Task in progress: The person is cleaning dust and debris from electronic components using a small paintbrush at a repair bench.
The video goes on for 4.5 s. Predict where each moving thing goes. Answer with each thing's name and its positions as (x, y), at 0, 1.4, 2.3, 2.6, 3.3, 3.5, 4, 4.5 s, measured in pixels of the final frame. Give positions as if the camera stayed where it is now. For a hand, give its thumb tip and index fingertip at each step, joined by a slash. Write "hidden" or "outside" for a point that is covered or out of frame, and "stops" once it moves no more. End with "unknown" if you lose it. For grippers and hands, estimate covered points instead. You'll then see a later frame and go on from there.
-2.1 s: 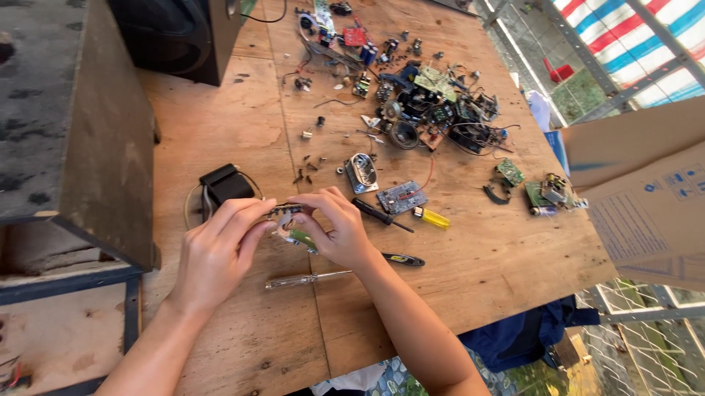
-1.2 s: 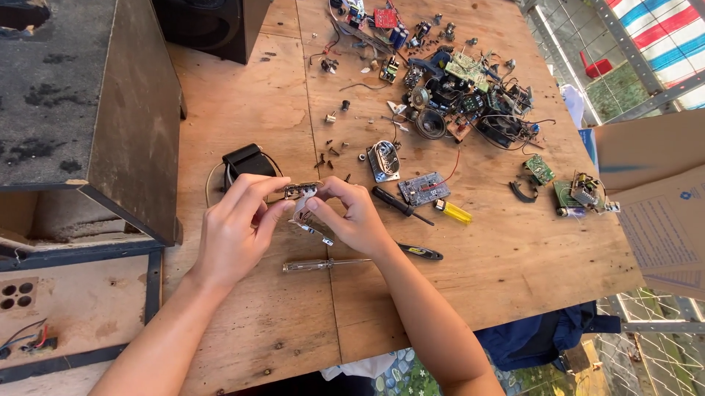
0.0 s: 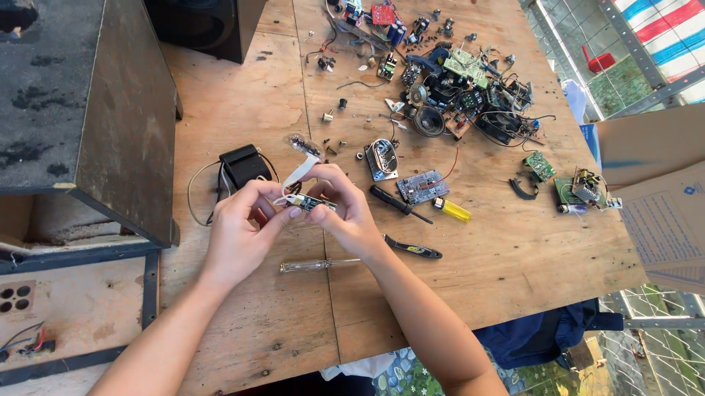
green circuit board with ribbon cable and button strip: (308, 202) (310, 180) (301, 195) (303, 196) (293, 216) (296, 215) (306, 220) (305, 217)
left hand: (294, 210)/(285, 195) (263, 185)/(254, 178) (285, 201)/(287, 202) (283, 200)/(290, 194) (279, 200)/(282, 190) (285, 199)/(287, 188) (286, 209)/(292, 193) (292, 207)/(289, 199)
right hand: (313, 209)/(303, 174) (308, 192)/(305, 198) (310, 200)/(317, 210) (318, 197)/(326, 215) (297, 225)/(309, 231) (299, 227)/(311, 235) (320, 225)/(328, 235) (314, 215)/(327, 229)

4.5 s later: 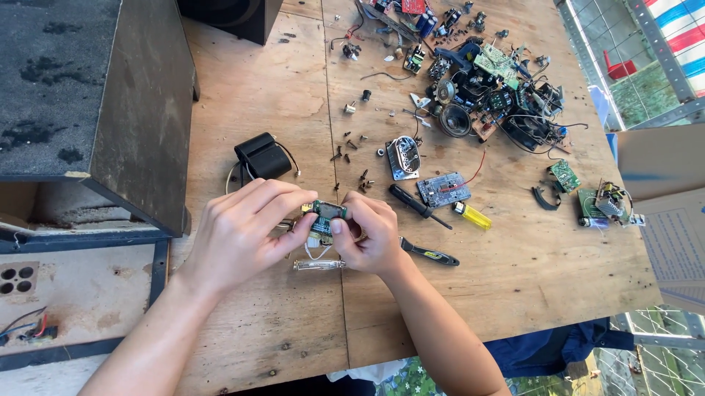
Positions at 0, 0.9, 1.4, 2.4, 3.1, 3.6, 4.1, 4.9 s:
green circuit board with ribbon cable and button strip: (326, 219) (274, 176) (331, 223) (327, 227) (331, 230) stops
clear-handled tester screwdriver: (322, 264) (322, 256) (392, 216) (369, 212) (376, 210) (360, 216) (354, 196) (375, 208)
left hand: (315, 208)/(313, 200) (273, 179)/(260, 175) (313, 212)/(330, 203) (314, 213)/(332, 206) (335, 251)/(337, 201) (332, 254)/(337, 203) (328, 253)/(327, 222) (329, 253)/(329, 224)
right hand: (335, 216)/(347, 231) (318, 267)/(318, 251) (429, 222)/(431, 201) (375, 210)/(383, 197) (378, 207)/(387, 197) (344, 210)/(354, 203) (342, 186)/(343, 176) (372, 201)/(373, 185)

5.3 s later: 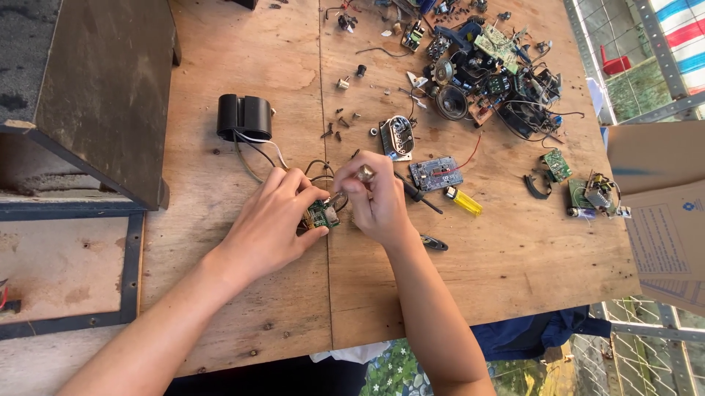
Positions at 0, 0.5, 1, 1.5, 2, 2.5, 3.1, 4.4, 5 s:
green circuit board with ribbon cable and button strip: (322, 215) (322, 214) (322, 214) (323, 215) (295, 188) (317, 192) (309, 191) (279, 160) (280, 170)
clear-handled tester screwdriver: (355, 181) (356, 179) (342, 177) (368, 155) (357, 204) (337, 226) stops
small black-handled paintbrush: (430, 242) (430, 242) (430, 242) (430, 242) (430, 242) (415, 226) (367, 213) (352, 188) (381, 149)
left hand: (319, 233)/(321, 204) (318, 233)/(320, 203) (316, 232)/(321, 201) (319, 232)/(323, 201) (296, 213)/(297, 168) (312, 214)/(321, 169) (311, 212)/(304, 176) (264, 144)/(283, 192) (244, 142)/(281, 178)
right hand: (345, 180)/(350, 170) (352, 180)/(353, 171) (336, 188)/(341, 176) (382, 148)/(373, 139) (343, 172)/(357, 159) (423, 248)/(433, 241) (374, 231)/(372, 223) (361, 202)/(363, 199) (386, 178)/(371, 175)

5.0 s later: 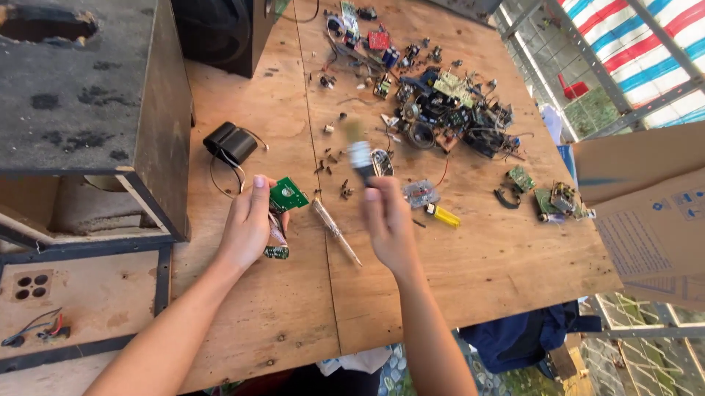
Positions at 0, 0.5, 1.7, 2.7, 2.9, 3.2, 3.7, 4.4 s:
green circuit board with ribbon cable and button strip: (287, 195) (304, 209) (288, 182) (253, 174) (252, 176) (246, 181) (216, 168) (220, 168)
small black-handled paintbrush: (365, 168) (306, 192) (345, 166) (331, 170) (326, 176) (311, 197) (316, 182) (322, 172)
left hand: (259, 174)/(288, 201) (282, 181)/(296, 213) (288, 189)/(286, 192) (273, 181)/(255, 171) (280, 189)/(251, 152) (293, 190)/(264, 153) (253, 173)/(222, 142) (259, 175)/(231, 142)
right hand: (372, 192)/(360, 192) (292, 211)/(309, 212) (351, 179)/(328, 176) (320, 188)/(322, 202) (315, 189)/(317, 205) (301, 210)/(312, 219) (326, 186)/(325, 190) (336, 177)/(336, 181)

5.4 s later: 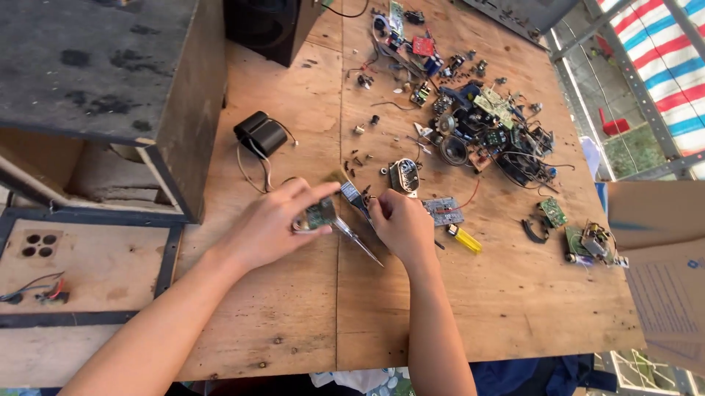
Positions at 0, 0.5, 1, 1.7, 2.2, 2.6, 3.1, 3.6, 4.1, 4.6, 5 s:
green circuit board with ribbon cable and button strip: (319, 213) (348, 240) (314, 281) (314, 282) (314, 282) (314, 282) (314, 282) (314, 282) (314, 282) (314, 282) (342, 296)
black plastic cylindrical housing: (260, 134) (260, 134) (272, 138) (346, 192) (376, 188) (359, 193) (354, 196) (321, 216) (313, 218) (359, 189) (374, 190)
small black-handled paintbrush: (357, 199) (341, 177) stops
left hand: (326, 232)/(338, 190) (300, 196)/(311, 189) (281, 161)/(248, 108) (355, 217)/(344, 170) (335, 195)/(334, 206) (332, 199)/(336, 208) (311, 185)/(323, 166) (321, 192)/(322, 188) (278, 170)/(308, 165) (338, 215)/(334, 183) (362, 221)/(351, 201)
right hand: (372, 205)/(379, 213) (318, 257)/(322, 223) (309, 252)/(307, 246) (337, 210)/(359, 183) (384, 200)/(393, 176) (366, 209)/(381, 178) (357, 207)/(363, 167) (317, 225)/(322, 188) (308, 236)/(309, 189) (373, 195)/(365, 169) (389, 188)/(375, 176)

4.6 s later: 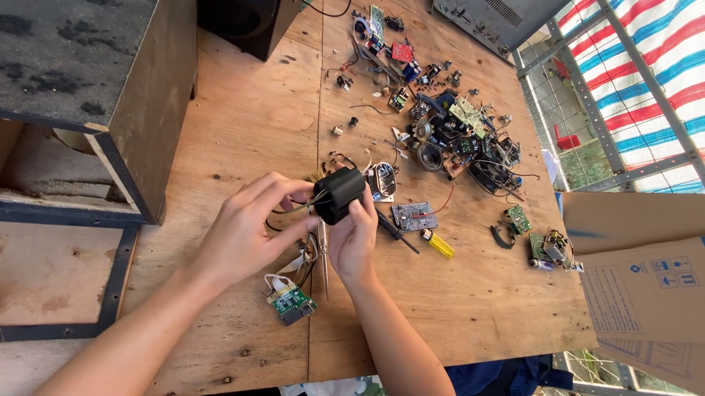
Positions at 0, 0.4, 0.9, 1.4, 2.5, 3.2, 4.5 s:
green circuit board with ribbon cable and button strip: (292, 305) (318, 308) (318, 306) (314, 312) (324, 322) (325, 324) (314, 301)
black plastic cylindrical housing: (338, 195) (353, 196) (342, 203) (339, 195) (343, 190) (350, 190) (354, 186)
left hand: (317, 221)/(314, 188) (341, 229)/(330, 207) (328, 229)/(320, 225) (332, 226)/(310, 241) (331, 240)/(309, 259) (332, 238)/(312, 262) (327, 228)/(306, 250)
right hand: (352, 201)/(345, 174) (369, 194)/(354, 181) (356, 187)/(345, 183) (355, 195)/(335, 184) (339, 193)/(351, 173) (364, 189)/(354, 178) (364, 192)/(368, 171)

